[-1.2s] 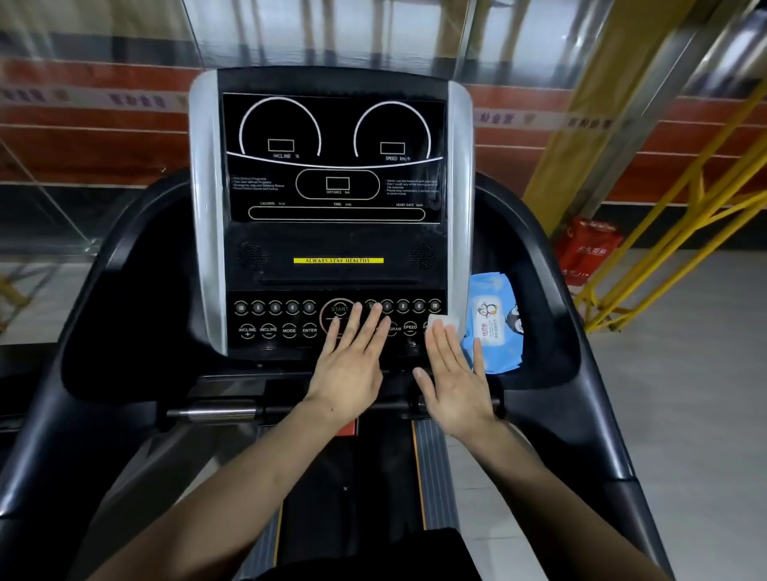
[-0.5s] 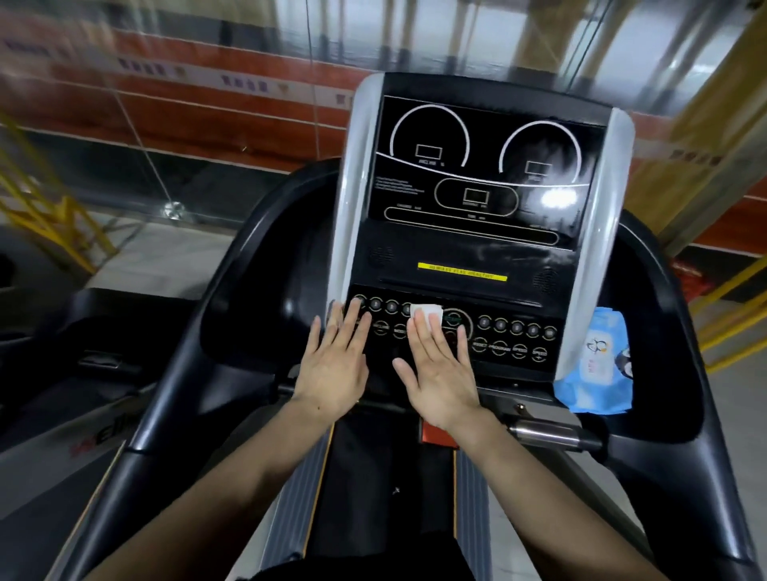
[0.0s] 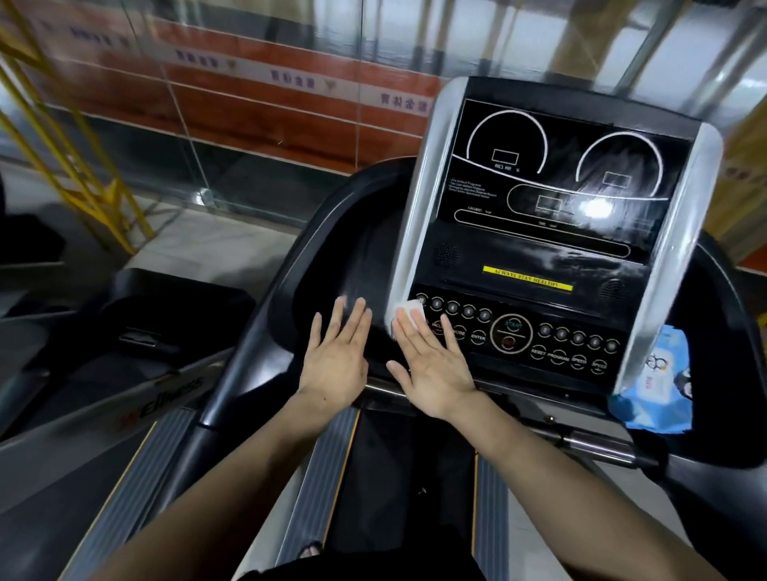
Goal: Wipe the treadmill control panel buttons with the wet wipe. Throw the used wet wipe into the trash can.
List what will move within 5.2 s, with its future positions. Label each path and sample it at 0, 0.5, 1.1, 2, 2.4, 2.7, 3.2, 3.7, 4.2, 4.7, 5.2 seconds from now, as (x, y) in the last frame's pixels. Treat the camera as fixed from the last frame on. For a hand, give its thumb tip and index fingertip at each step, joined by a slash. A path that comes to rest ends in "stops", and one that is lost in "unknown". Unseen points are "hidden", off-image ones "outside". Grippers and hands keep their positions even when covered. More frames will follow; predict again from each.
white wet wipe: (407, 313) (435, 337) (530, 356) (598, 374) (599, 403) (600, 406) (462, 439) outside hidden hidden outside
left hand: (360, 353)/(363, 306) (383, 364)/(388, 314) (459, 376)/(466, 327) (531, 393)/(544, 344) (541, 406)/(553, 357) (531, 412)/(539, 365) (400, 464)/(387, 409) outside unknown
right hand: (391, 360)/(399, 320) (429, 381)/(429, 343) (519, 397)/(520, 359) (620, 429)/(596, 388) (597, 428)/(592, 412) (599, 417)/(597, 397) (460, 446)/(460, 431) outside unknown

